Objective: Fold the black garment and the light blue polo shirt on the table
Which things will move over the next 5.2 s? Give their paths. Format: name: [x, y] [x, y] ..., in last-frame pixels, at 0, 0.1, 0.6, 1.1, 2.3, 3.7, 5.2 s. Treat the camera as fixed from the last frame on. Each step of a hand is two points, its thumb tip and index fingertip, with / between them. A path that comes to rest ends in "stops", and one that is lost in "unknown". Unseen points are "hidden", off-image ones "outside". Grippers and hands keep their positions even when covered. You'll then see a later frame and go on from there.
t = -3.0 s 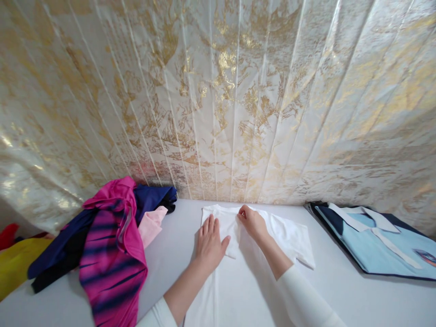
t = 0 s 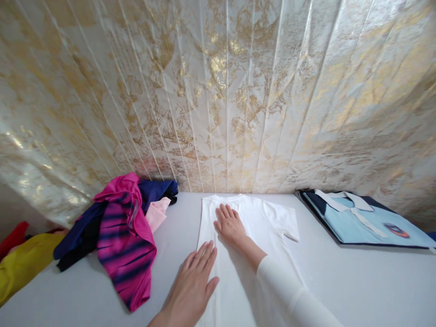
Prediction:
white T-shirt: [243, 259] [244, 263] [245, 263] [242, 262] [239, 252] [231, 261] [236, 278]
left hand: [215, 278]/[220, 252] [213, 309]/[222, 276] outside/[214, 313] [204, 315]/[213, 302] [239, 207]/[229, 196] [242, 228]/[247, 221] [223, 324]/[228, 285]
right hand: [216, 221]/[218, 209] [215, 224]/[217, 210] [186, 259]/[192, 233] [241, 230]/[241, 215] [235, 194]/[236, 190] [260, 259]/[245, 239] outside

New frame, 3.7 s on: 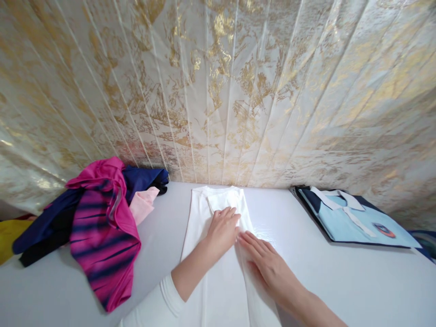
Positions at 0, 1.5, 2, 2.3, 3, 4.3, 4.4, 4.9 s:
white T-shirt: [221, 256] [226, 275] [222, 253] [220, 248] [223, 245] [224, 245] [224, 244] [223, 241]
left hand: [236, 224]/[241, 216] [210, 325]/[217, 285] [275, 309]/[274, 277] [261, 277]/[262, 261] [219, 235]/[226, 221] [231, 227]/[231, 211] [231, 227]/[229, 209] [204, 196]/[208, 191]
right hand: [253, 256]/[238, 236] outside [259, 207]/[247, 197] [241, 192]/[237, 192] [236, 219]/[229, 206] [236, 208]/[234, 197] [233, 210]/[234, 198] [246, 196]/[237, 191]

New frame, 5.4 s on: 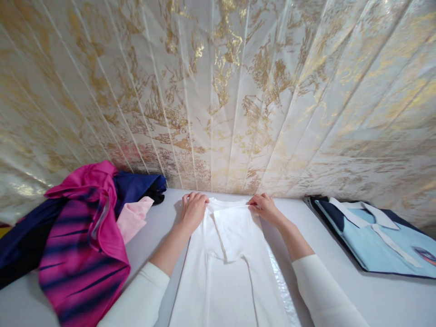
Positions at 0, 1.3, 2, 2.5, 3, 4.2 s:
left hand: [206, 203]/[208, 205] [271, 259]/[271, 262] [264, 245]/[270, 243] [257, 243]/[256, 224] [274, 263]/[270, 235] [195, 198]/[203, 196]
right hand: [250, 206]/[249, 206] [249, 201]/[250, 205] [261, 198]/[257, 196] [266, 198]/[261, 198] [259, 200]/[256, 199] [206, 231]/[206, 213]

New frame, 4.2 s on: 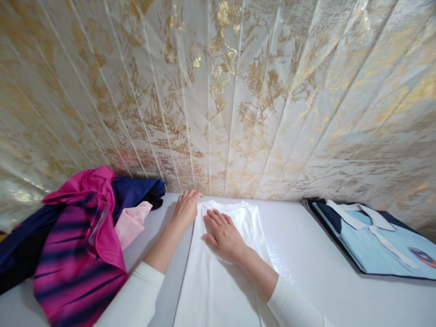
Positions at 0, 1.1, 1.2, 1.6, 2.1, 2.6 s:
white T-shirt: [228, 265] [228, 265] [228, 265] [230, 265] [247, 266] [252, 266]
left hand: [193, 202]/[202, 199] [213, 222]/[218, 218] [213, 222]/[219, 219] [225, 230]/[225, 217] [269, 245]/[267, 228] [277, 239]/[270, 221]
right hand: [205, 235]/[204, 217] [225, 224]/[224, 217] [225, 224]/[225, 217] [245, 210]/[244, 211] [295, 220]/[293, 218] [303, 227]/[302, 223]

